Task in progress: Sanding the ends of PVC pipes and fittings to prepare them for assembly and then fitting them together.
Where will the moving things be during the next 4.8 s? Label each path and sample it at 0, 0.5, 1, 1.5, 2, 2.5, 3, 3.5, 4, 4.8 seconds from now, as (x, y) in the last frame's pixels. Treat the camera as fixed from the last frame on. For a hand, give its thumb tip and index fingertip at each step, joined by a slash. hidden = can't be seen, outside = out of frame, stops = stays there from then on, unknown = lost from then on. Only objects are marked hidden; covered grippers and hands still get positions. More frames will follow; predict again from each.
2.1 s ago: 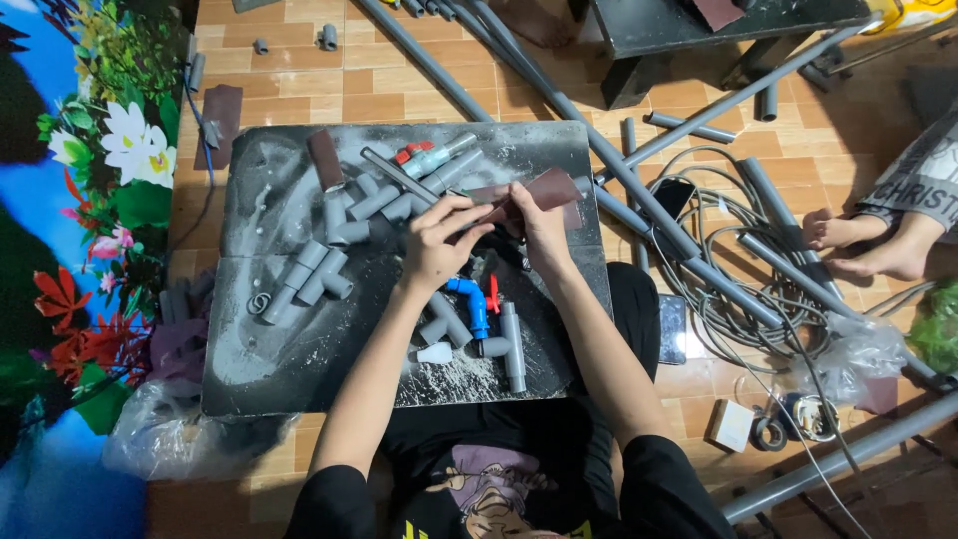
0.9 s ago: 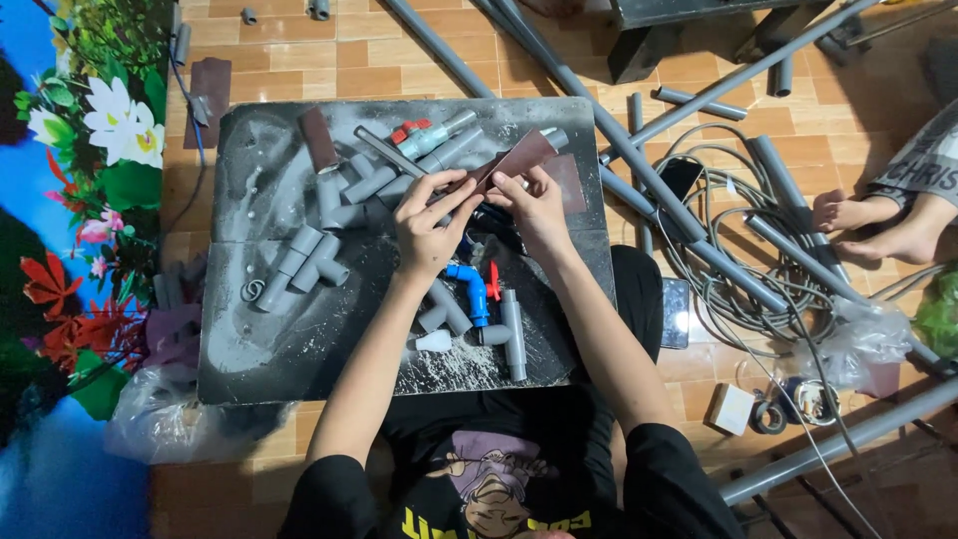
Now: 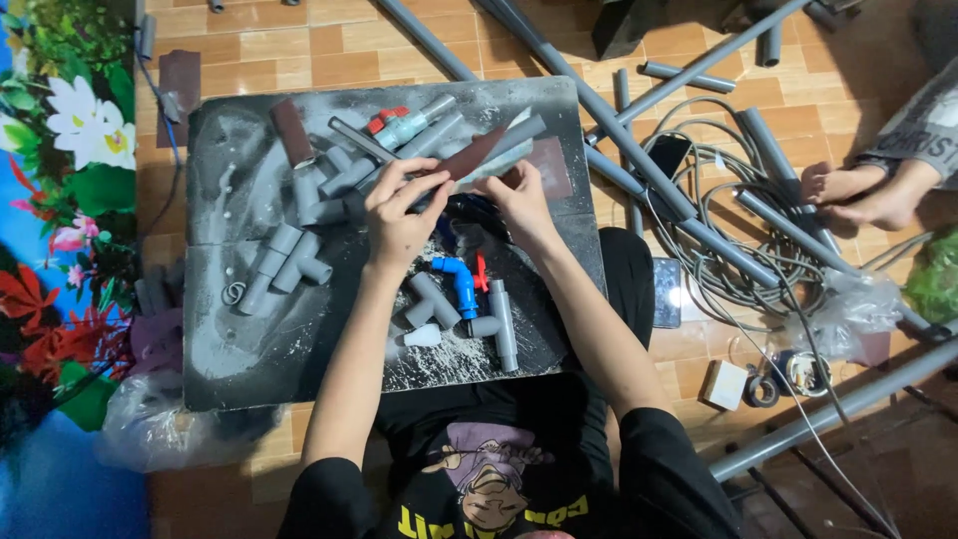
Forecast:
curled brown sandpaper sheet: (473, 156) (480, 151) (496, 152) (496, 155) (484, 156) (493, 156) (509, 155) (517, 160) (511, 168) (481, 174)
grey PVC pipe with brass end: (486, 159) (453, 157) (473, 170) (476, 175) (467, 185) (469, 180) (480, 176) (490, 178) (493, 182) (476, 181)
left hand: (449, 178)/(448, 173) (442, 174)/(440, 160) (455, 188)/(467, 178) (457, 193)/(468, 184) (448, 212)/(444, 189) (449, 202)/(452, 187) (471, 188)/(466, 175) (478, 191)/(476, 183) (476, 191)/(471, 173) (464, 194)/(453, 182)
right hand: (475, 176)/(482, 168) (477, 189)/(478, 163) (480, 189)/(488, 164) (480, 187)/(490, 171) (474, 189)/(489, 172) (476, 173)/(484, 164) (486, 169)/(489, 167) (492, 163)/(488, 167) (491, 169)/(491, 155) (465, 191)/(473, 156)

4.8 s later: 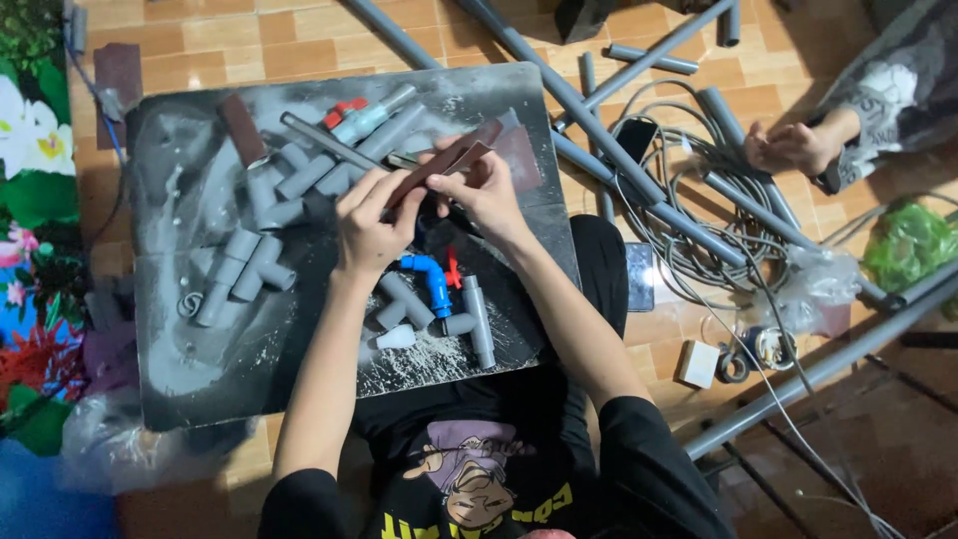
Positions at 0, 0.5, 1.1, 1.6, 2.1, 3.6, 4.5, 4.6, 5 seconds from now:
curled brown sandpaper sheet: (446, 160) (479, 152) (492, 153) (517, 139) (489, 154) (431, 175) (417, 179) (424, 168) (469, 144)
grey PVC pipe with brass end: (442, 168) (466, 159) (485, 155) (448, 151) (496, 154) (387, 244) (386, 244) (395, 249) (398, 229)
left hand: (429, 182)/(417, 169) (417, 184)/(398, 151) (406, 177)/(396, 154) (376, 164)/(376, 145) (426, 183)/(414, 170) (398, 174)/(404, 158) (395, 178)/(403, 162) (405, 184)/(414, 166) (411, 209)/(397, 183)
right hand: (431, 178)/(437, 141) (483, 144)/(494, 132) (490, 138)/(493, 141) (518, 120)/(520, 126) (470, 145)/(475, 158) (438, 187)/(406, 149) (430, 195)/(397, 157) (438, 180)/(416, 133) (469, 166)/(475, 112)

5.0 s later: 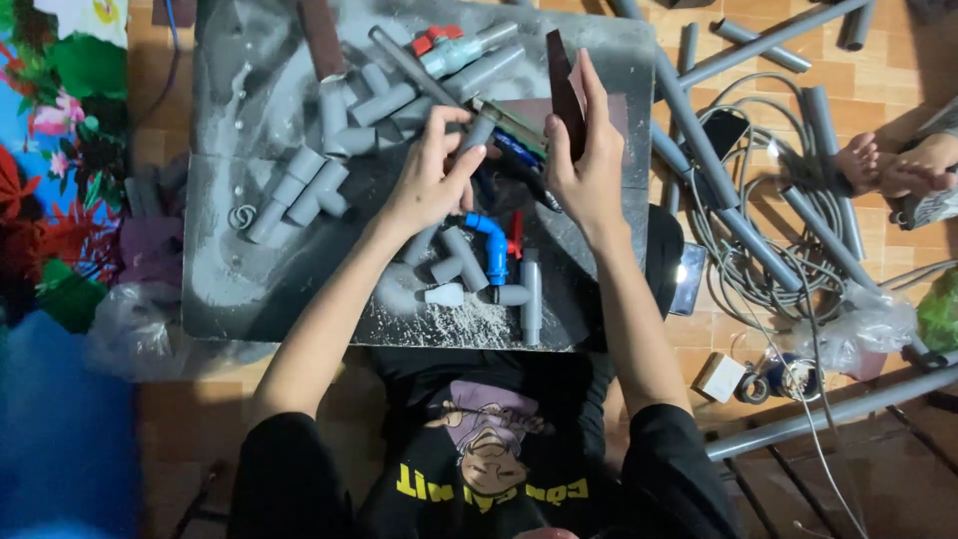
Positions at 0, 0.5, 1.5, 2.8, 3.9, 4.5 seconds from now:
curled brown sandpaper sheet: (564, 93) (559, 179) (528, 286) (575, 223) (527, 172) (530, 165)
grey PVC pipe with brass end: (457, 177) (478, 205) (345, 269) (467, 229) (458, 239) (457, 233)
short grey PVC tee fitting: (461, 260) (461, 260) (456, 260) (372, 221) stops
left hand: (475, 156)/(465, 123) (495, 189)/(496, 174) (424, 238)/(443, 222) (497, 204)/(498, 193) (491, 201)/(490, 187) (489, 198)/(492, 179)
right hand: (556, 119)/(584, 55) (558, 199)/(567, 163) (517, 306)/(540, 270) (575, 241)/(586, 220) (533, 193)/(532, 139) (534, 179)/(536, 135)

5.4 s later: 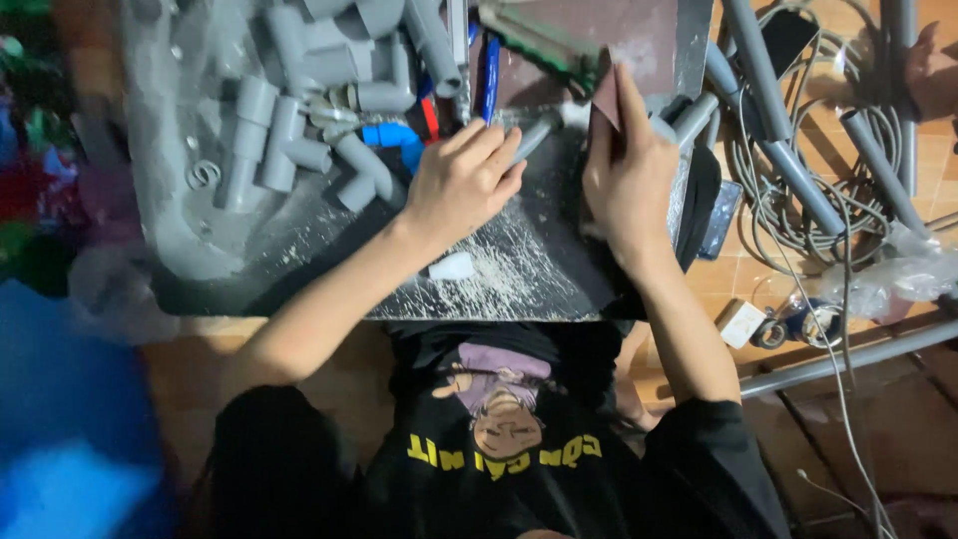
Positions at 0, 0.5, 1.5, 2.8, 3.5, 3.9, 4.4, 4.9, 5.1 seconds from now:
curled brown sandpaper sheet: (605, 105) (569, 184) (577, 205) (603, 120) (599, 124) (576, 142) (573, 155) (578, 148) (567, 147)
grey PVC pipe with brass end: (479, 187) (481, 197) (487, 201) (474, 200) (467, 184) (462, 192) (461, 186) (471, 213) (463, 204)
left hand: (512, 157)/(516, 130) (531, 167)/(516, 160) (538, 173)/(529, 153) (534, 171)/(542, 145) (508, 131)/(503, 95) (502, 132)/(510, 84) (493, 131)/(511, 79) (520, 170)/(524, 115) (513, 149)/(518, 97)
right hand: (606, 122)/(622, 63) (601, 202)/(593, 154) (616, 218)/(604, 181) (584, 150)/(603, 112) (580, 151)/(596, 115) (545, 168)/(582, 122) (551, 169)/(573, 134) (558, 158)/(579, 122) (557, 160)/(573, 128)

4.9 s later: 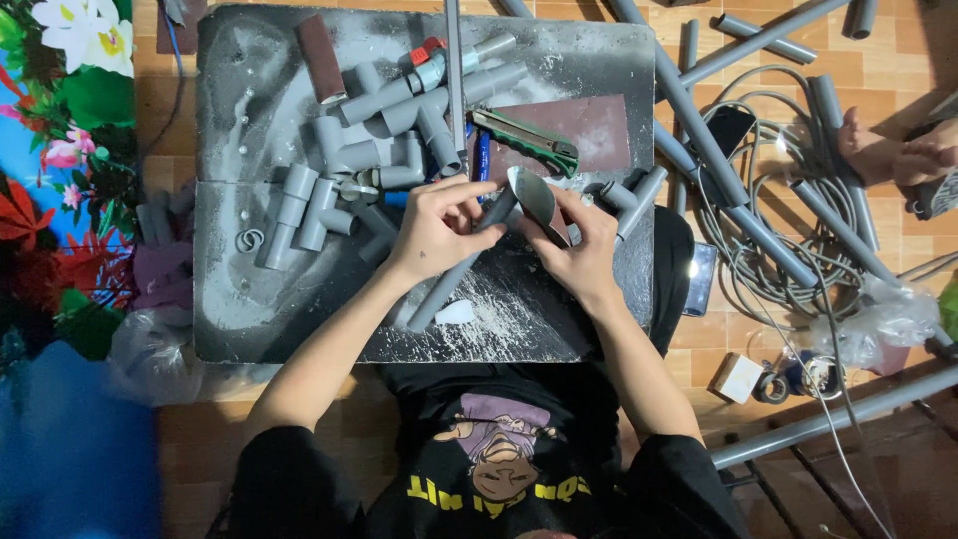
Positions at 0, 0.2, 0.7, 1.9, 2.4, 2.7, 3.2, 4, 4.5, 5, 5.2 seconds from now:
curled brown sandpaper sheet: (537, 205) (529, 205) (532, 203) (540, 214) (532, 207) (565, 193) (556, 194) (551, 206) (561, 195) (540, 205) (531, 216)
grey PVC pipe with brass end: (461, 260) (455, 254) (458, 255) (463, 241) (461, 249) (468, 234) (475, 242) (457, 236) (467, 254) (447, 254) (446, 253)
left hand: (498, 226)/(496, 185) (490, 210)/(490, 173) (495, 216)/(498, 184) (500, 204)/(498, 169) (500, 213)/(501, 188) (489, 202)/(493, 169) (495, 208)/(502, 181) (476, 192)/(499, 167) (498, 227)/(514, 194) (476, 199)/(499, 150) (475, 195)/(499, 151)
right hand: (525, 214)/(534, 186) (525, 216)/(531, 191) (521, 211)/(530, 185) (539, 222)/(539, 181) (545, 214)/(541, 168) (552, 203)/(576, 155) (551, 208)/(577, 153) (540, 215)/(577, 158) (563, 203)/(581, 153) (547, 213)/(546, 167) (545, 226)/(533, 183)

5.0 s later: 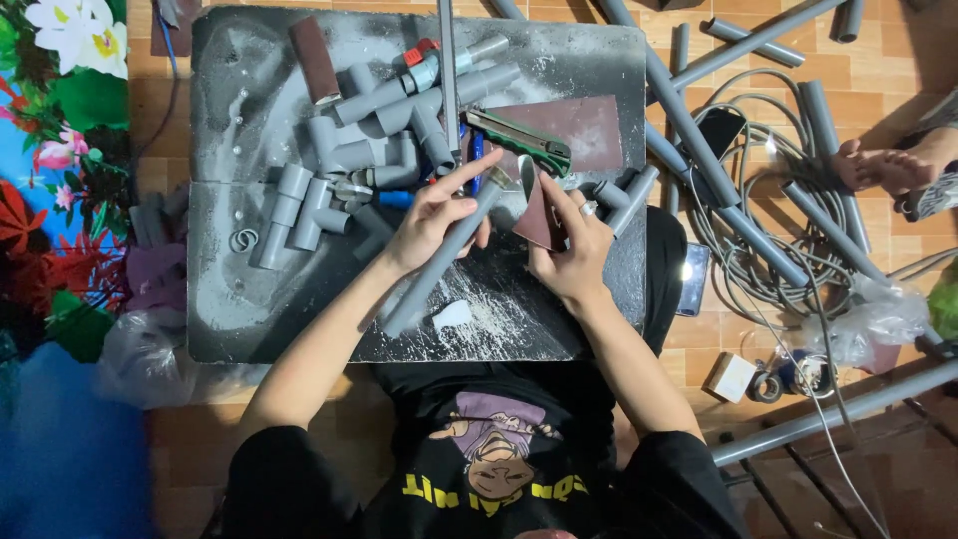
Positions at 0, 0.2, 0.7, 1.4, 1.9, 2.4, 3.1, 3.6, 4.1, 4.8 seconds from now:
curled brown sandpaper sheet: (534, 207) (526, 217) (524, 224) (541, 189) (522, 167) (510, 168) (529, 114) (518, 84) stops
grey PVC pipe with brass end: (443, 256) (442, 255) (443, 250) (455, 250) (447, 197) (441, 201) (446, 206) (452, 235) stops
left hand: (472, 201)/(493, 154) (470, 198)/(493, 154) (466, 193)/(489, 150) (489, 208)/(487, 147) (466, 192)/(462, 130) (457, 182)/(477, 151) (454, 182)/(488, 165) (490, 208)/(491, 214) (488, 236)/(502, 194) (504, 219)/(506, 197)
right hand: (542, 214)/(539, 169) (539, 227)/(527, 184) (543, 223)/(523, 190) (557, 209)/(574, 173) (539, 205)/(589, 139) (494, 230)/(506, 222) (548, 195)/(544, 183) (533, 200)/(521, 190) (533, 246)/(531, 233) (516, 279)/(519, 253)

